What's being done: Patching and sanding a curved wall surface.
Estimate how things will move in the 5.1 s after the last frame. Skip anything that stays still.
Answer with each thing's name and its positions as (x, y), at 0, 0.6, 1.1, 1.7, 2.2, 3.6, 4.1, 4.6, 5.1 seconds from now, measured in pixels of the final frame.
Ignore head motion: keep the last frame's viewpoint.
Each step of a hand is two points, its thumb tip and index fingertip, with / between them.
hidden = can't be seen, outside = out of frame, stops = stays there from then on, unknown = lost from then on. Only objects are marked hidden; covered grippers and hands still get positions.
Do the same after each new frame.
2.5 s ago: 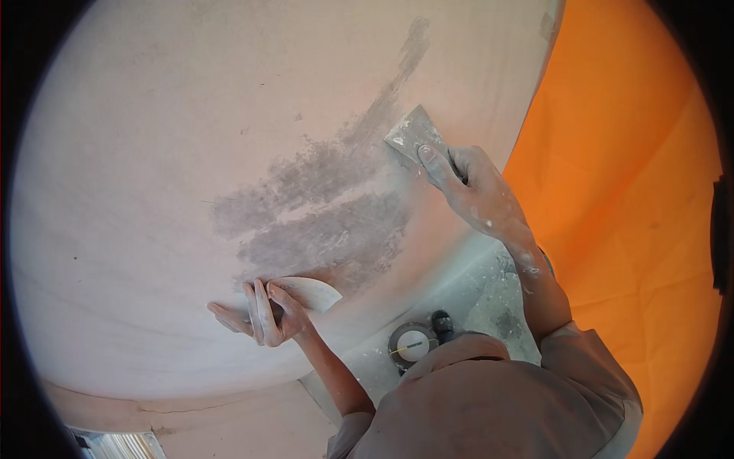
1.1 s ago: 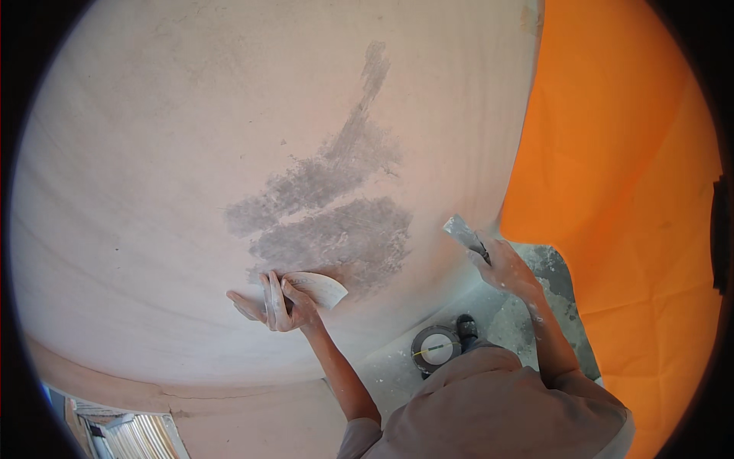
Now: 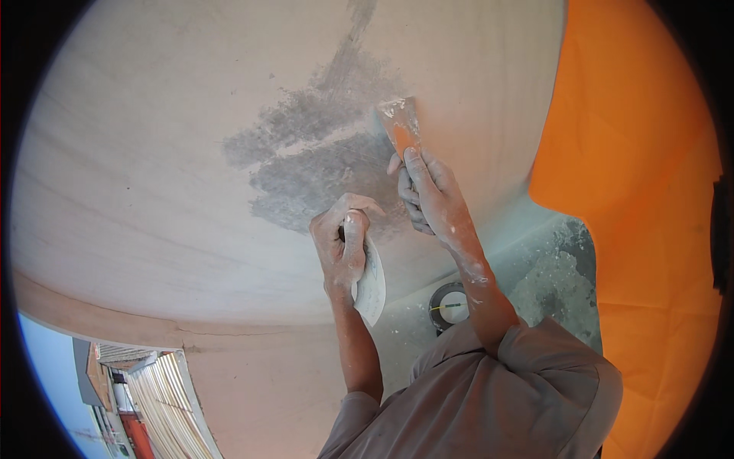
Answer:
metal putty knife: (406, 140) (391, 124) (395, 124) (392, 119) (390, 113) (393, 103) (409, 123) (403, 98) (400, 89)
sandpaper piece with blue print: (370, 281) (419, 256) (420, 239) (412, 245) (409, 243) (410, 243) (412, 250) (405, 239) (416, 233)
left hand: (359, 204)/(373, 215) (382, 159)/(381, 133) (399, 140)/(395, 115) (410, 139)/(392, 105) (416, 136)/(392, 100) (419, 125)/(392, 84) (426, 136)/(405, 97) (422, 115)/(402, 80) (420, 107)/(401, 73)
right hand: (410, 151)/(398, 173) (399, 135)/(384, 163) (401, 136)/(379, 162) (400, 131)/(372, 155) (400, 119)/(374, 146) (404, 109)/(403, 150) (418, 129)/(408, 166) (415, 108)/(410, 147) (410, 92)/(416, 136)

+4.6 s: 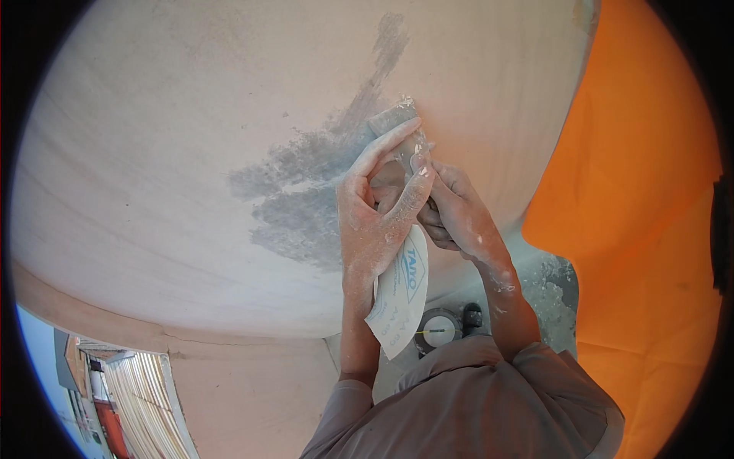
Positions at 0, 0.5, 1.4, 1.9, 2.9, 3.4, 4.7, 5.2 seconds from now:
metal putty knife: (411, 147) (409, 138) (410, 146) (423, 162) (420, 150) (419, 137) (409, 109) (427, 171)
sandpaper piece with blue print: (401, 289) (412, 284) (412, 286) (416, 291) (400, 288) (415, 285) (382, 275) (403, 287)
left hand: (429, 170)/(412, 127) (428, 161)/(412, 121) (427, 161)/(407, 124) (436, 183)/(423, 148) (431, 173)/(418, 134) (436, 166)/(419, 126) (417, 137)/(407, 94) (425, 181)/(422, 150)
right hand: (421, 157)/(412, 195) (419, 142)/(419, 186) (414, 148)/(413, 188) (430, 174)/(416, 212) (430, 152)/(430, 197) (431, 147)/(440, 193) (424, 117)/(447, 171) (434, 169)/(447, 211)

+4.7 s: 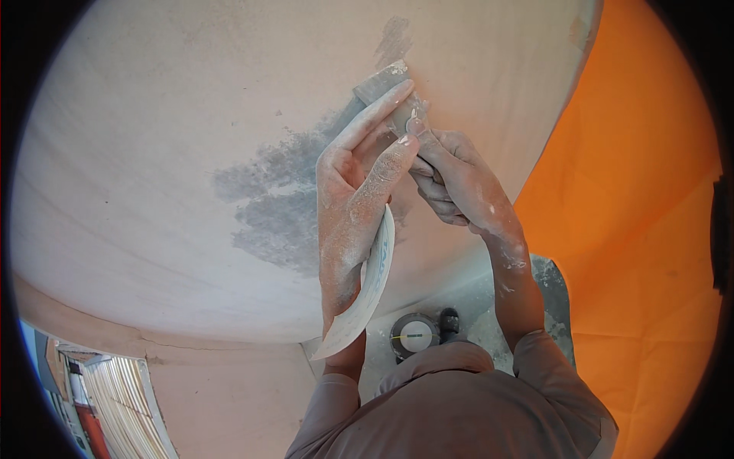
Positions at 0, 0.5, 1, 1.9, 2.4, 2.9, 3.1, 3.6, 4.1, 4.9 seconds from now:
metal putty knife: (406, 114) (418, 177) (420, 159) (425, 177) (430, 173) (430, 176) (428, 160) (432, 173) (432, 169) (430, 149)
sandpaper piece with blue print: (373, 281) (391, 293) (401, 293) (412, 298) (400, 285) (400, 286) (398, 282) (403, 287) (407, 277) (398, 281)
left hand: (414, 143)/(404, 98) (417, 187)/(414, 155) (419, 175)/(416, 143) (422, 185)/(424, 156) (422, 184)/(429, 159) (421, 184)/(429, 160) (418, 175)/(428, 152) (423, 179)/(432, 158) (425, 181)/(435, 157) (415, 163)/(429, 142)
right hand: (420, 123)/(439, 178) (424, 176)/(435, 217) (427, 165)/(438, 211) (433, 172)/(448, 218) (438, 174)/(454, 218) (437, 176)/(451, 219) (437, 169)/(451, 213) (443, 168)/(452, 215) (442, 166)/(450, 212) (439, 152)/(451, 201)

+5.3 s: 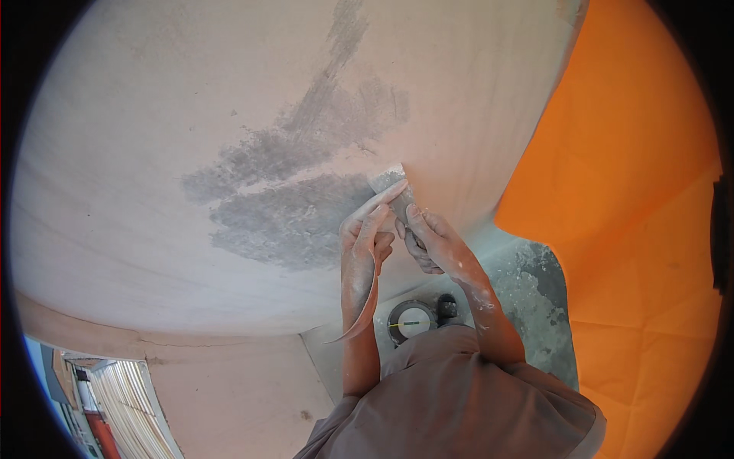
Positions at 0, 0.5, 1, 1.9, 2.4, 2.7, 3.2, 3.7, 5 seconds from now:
metal putty knife: (403, 203) (408, 185) (410, 181) (411, 187) (409, 174) (407, 165) (402, 169) (402, 176) (396, 167)
sandpaper piece with blue print: (372, 293) (382, 294) (410, 283) (426, 280) (419, 275) (417, 271) (420, 271) (419, 278) (411, 270)
left hand: (385, 206)/(399, 187) (394, 186)/(404, 163) (400, 183)/(404, 165) (404, 185)/(405, 167) (403, 176)/(405, 158) (401, 170)/(403, 152) (394, 169)/(395, 149) stops
right hand: (412, 207)/(411, 239) (416, 200)/(412, 231) (414, 197)/(406, 228) (418, 199)/(407, 232) (416, 187)/(401, 218) (415, 181)/(399, 214) (410, 179)/(402, 217) (410, 183)/(396, 218) (406, 176)/(387, 214)

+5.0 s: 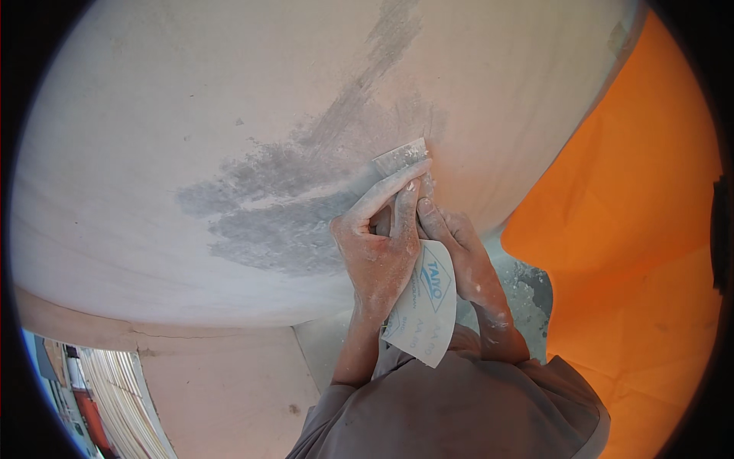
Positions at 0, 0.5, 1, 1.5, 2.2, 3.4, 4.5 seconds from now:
metal putty knife: (419, 187) (417, 190) (423, 177) (429, 192) (430, 166) (441, 162) (438, 153)
sandpaper piece with blue print: (425, 301) (420, 304) (412, 303) (425, 301) (433, 289) (442, 288) (443, 279)
left hand: (413, 185)/(416, 164) (410, 183)/(414, 162) (416, 180)/(423, 160) (422, 179)/(427, 161) (425, 156)/(427, 134) (436, 151)/(440, 131) (433, 139)/(435, 119)
right hand: (429, 199)/(403, 236) (427, 200)/(407, 240) (431, 198)/(412, 239) (437, 197)/(409, 236) (437, 182)/(404, 223) (453, 180)/(424, 226) (452, 171)/(415, 220)

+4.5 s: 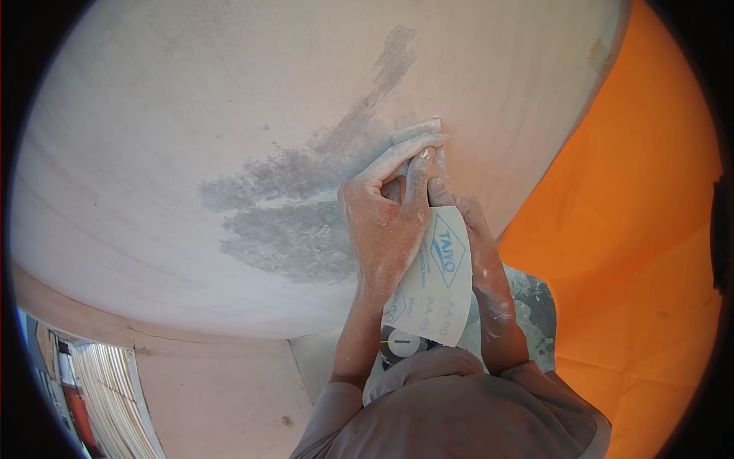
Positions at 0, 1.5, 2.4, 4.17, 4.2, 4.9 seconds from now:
metal putty knife: (431, 164) (424, 160) (426, 161) (433, 121) (434, 116) (435, 160)
sandpaper piece with blue print: (435, 277) (422, 278) (420, 278) (430, 259) (429, 255) (427, 277)
left hand: (427, 152)/(428, 134) (417, 150)/(419, 132) (418, 154)/(422, 138) (422, 110)/(425, 94) (424, 111)/(427, 94) (428, 152)/(432, 136)
right hand: (443, 179)/(410, 224) (432, 175)/(414, 224) (435, 177)/(413, 226) (443, 137)/(431, 198) (443, 138)/(431, 198) (444, 176)/(418, 219)

